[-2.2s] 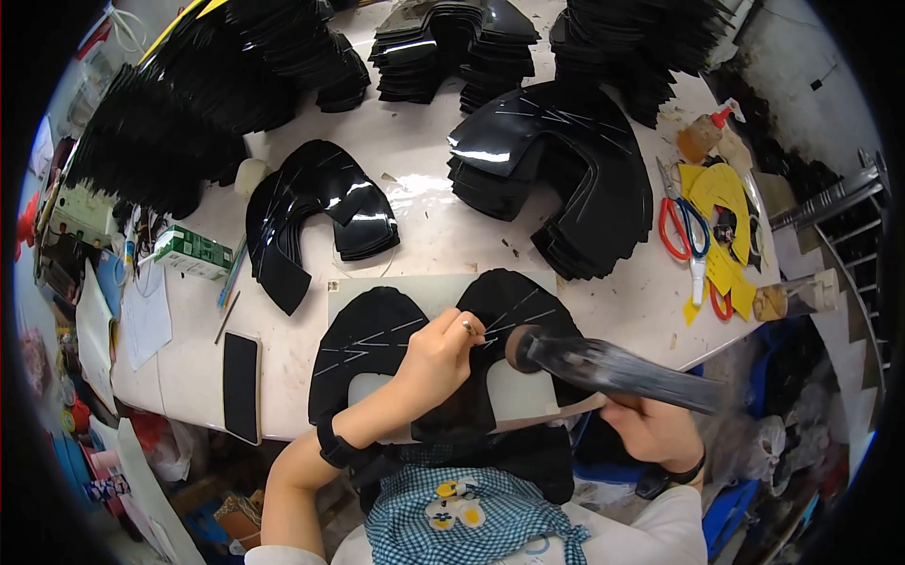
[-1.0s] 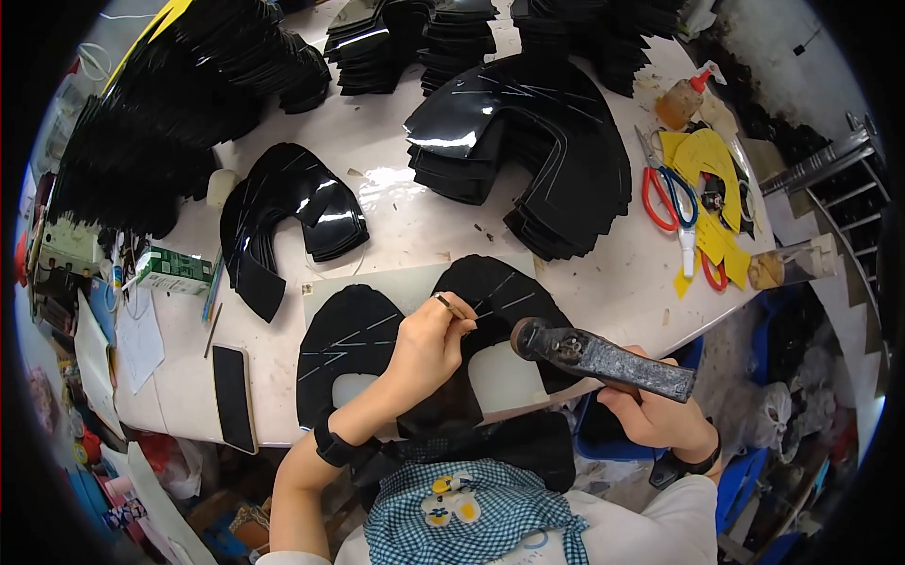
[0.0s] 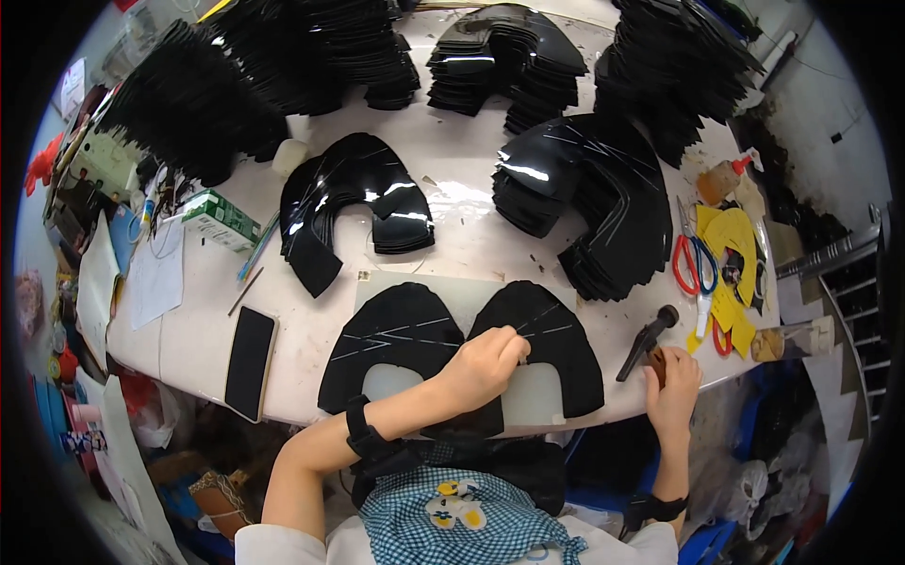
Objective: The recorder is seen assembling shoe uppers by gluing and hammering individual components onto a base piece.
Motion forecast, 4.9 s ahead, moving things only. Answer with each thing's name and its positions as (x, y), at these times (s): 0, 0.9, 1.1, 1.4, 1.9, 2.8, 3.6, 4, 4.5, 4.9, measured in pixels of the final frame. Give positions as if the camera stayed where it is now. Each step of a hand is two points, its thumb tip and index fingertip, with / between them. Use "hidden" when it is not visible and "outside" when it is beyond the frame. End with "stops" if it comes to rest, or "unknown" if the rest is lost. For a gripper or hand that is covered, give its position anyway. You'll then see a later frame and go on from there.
hammer with wooden handle: (652, 350) (657, 371) stops
small metal punch: (522, 355) (342, 510) (355, 438) (397, 382) (317, 285) hidden (325, 156) (335, 153) hidden hidden
black U-shaped shoe upper: (402, 326) (437, 524) (437, 449) (477, 384) hidden hidden hidden hidden hidden hidden
black U-shaped shoe upper: (537, 319) (624, 534) (613, 526) (642, 487) (598, 155) (596, 178) stops
left hand: (511, 359)/(519, 351) (352, 507)/(366, 512) (377, 453)/(388, 433) (436, 403)/(447, 367) (340, 289)/(352, 276) (303, 205)/(279, 205) (335, 168)/(329, 164) (338, 171)/(330, 157) (315, 159)/(309, 138) (337, 156)/(327, 144)
right hand: (655, 371)/(665, 350) (684, 506)/(671, 510) (689, 487)/(685, 493) (676, 433)/(660, 427) (661, 191)/(663, 180) unknown

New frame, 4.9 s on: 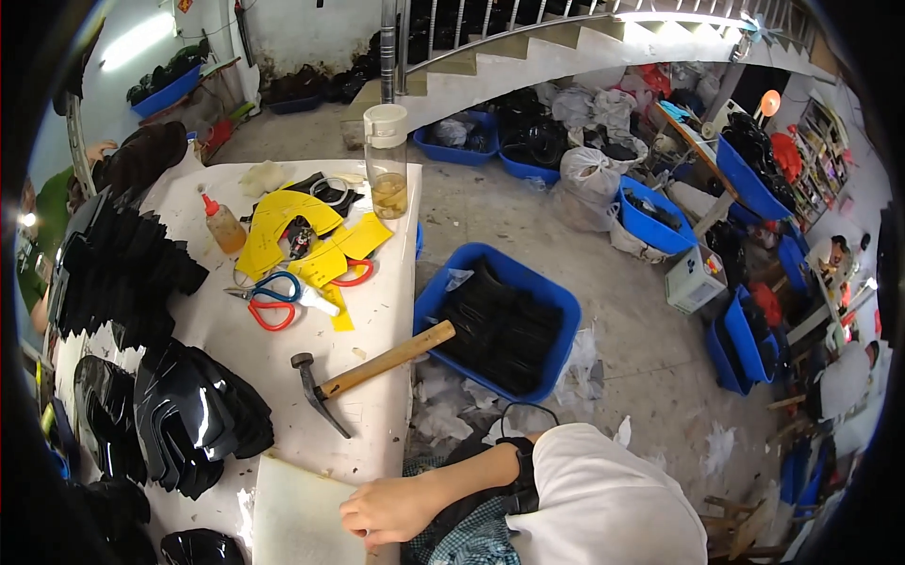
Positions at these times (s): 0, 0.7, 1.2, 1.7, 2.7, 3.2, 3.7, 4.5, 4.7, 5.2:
black U-shaped shoe upper: hidden hidden hidden (359, 521) (291, 482) (291, 482) hidden hidden hidden hidden
left hand: outside outside outside outside outside outside outside (650, 549)/(647, 541) (614, 504)/(606, 504) (551, 548)/(547, 556)
right hand: (373, 546)/(371, 533) outside outside (335, 504)/(318, 506) (369, 435)/(359, 430) outside outside unknown

